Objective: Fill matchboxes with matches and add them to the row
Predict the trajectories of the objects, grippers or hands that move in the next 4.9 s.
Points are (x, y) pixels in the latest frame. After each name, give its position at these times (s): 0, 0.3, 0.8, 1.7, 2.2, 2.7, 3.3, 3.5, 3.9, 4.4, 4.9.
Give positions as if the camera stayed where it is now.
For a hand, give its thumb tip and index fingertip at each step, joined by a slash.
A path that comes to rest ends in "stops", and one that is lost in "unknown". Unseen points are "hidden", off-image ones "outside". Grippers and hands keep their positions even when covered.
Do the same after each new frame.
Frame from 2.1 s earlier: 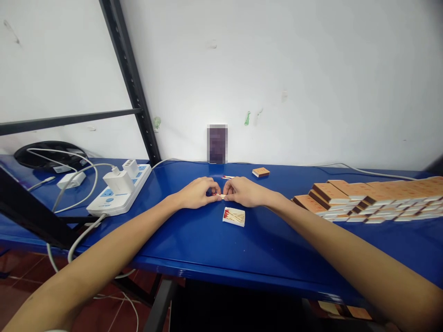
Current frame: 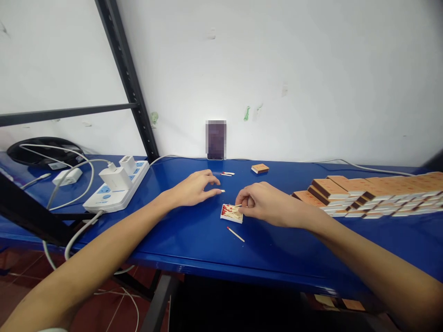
orange matchbox sleeve: (260, 169) (260, 169) (260, 169) (260, 169) (260, 169) (260, 169) (260, 169) (260, 169) (260, 169) (258, 168) (254, 203)
single red-tipped match: (221, 191) (221, 195) (234, 200) hidden hidden hidden hidden hidden hidden hidden hidden
left hand: (222, 193)/(222, 187) (220, 193)/(219, 195) (233, 198)/(229, 205) (232, 227)/(229, 206) (234, 219)/(230, 210) (235, 217)/(233, 211) (233, 212)/(235, 212) (231, 221)/(236, 211) (232, 221)/(231, 212) (231, 209)/(241, 203) (230, 220)/(229, 208)
right hand: (242, 210)/(240, 213) (244, 210)/(238, 211) (245, 211)/(242, 207) (243, 206)/(242, 209) (243, 207)/(241, 209) (237, 211)/(238, 209) (238, 205)/(236, 206) (238, 205)/(234, 207) (241, 205)/(234, 207) (267, 175)/(254, 168) (261, 209)/(255, 200)

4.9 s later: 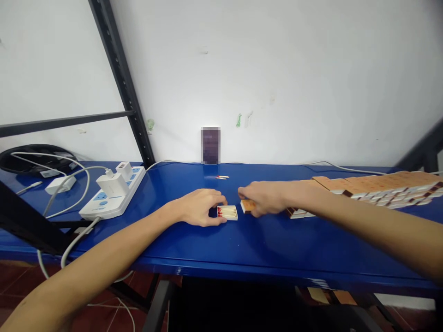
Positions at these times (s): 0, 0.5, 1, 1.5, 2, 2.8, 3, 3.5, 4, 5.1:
orange matchbox sleeve: (248, 206) (244, 212) (246, 211) (248, 209) (246, 210) (242, 211) (243, 213) (243, 214) (240, 214) (237, 207)
left hand: (226, 222)/(225, 211) (225, 221)/(225, 212) (226, 219)/(238, 205) (225, 215)/(238, 206) (228, 211)/(235, 202) (225, 206)/(231, 204) (224, 205)/(230, 210) (220, 208)/(228, 212) (223, 208)/(228, 208) (231, 201)/(230, 190)
right hand: (255, 211)/(249, 202) (242, 220)/(239, 211) (242, 218)/(241, 208) (243, 216)/(242, 208) (242, 218)/(240, 208) (239, 218)/(237, 210) (236, 220)/(239, 213) (238, 220)/(242, 215) (237, 221)/(240, 215) (231, 213)/(230, 206)

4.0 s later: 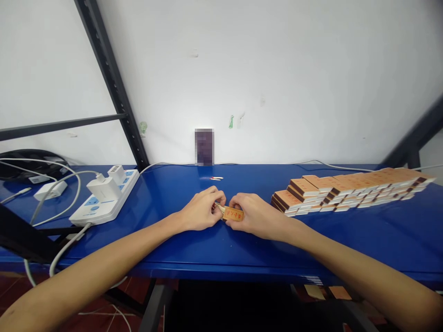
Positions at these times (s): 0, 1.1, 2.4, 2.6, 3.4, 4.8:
orange matchbox sleeve: (233, 215) (229, 208) (288, 190) (290, 192) stops
pair of matches: (217, 178) (217, 178) (217, 178) (217, 178) (217, 179) (161, 173)
left hand: (216, 210)/(222, 209) (223, 202)/(223, 191) (221, 196)/(225, 197) (211, 190)/(213, 193) (214, 177)/(214, 180) (159, 176)/(157, 177)
right hand: (230, 221)/(234, 215) (224, 214)/(223, 207) (286, 206)/(291, 190) (285, 207)/(298, 195) unknown

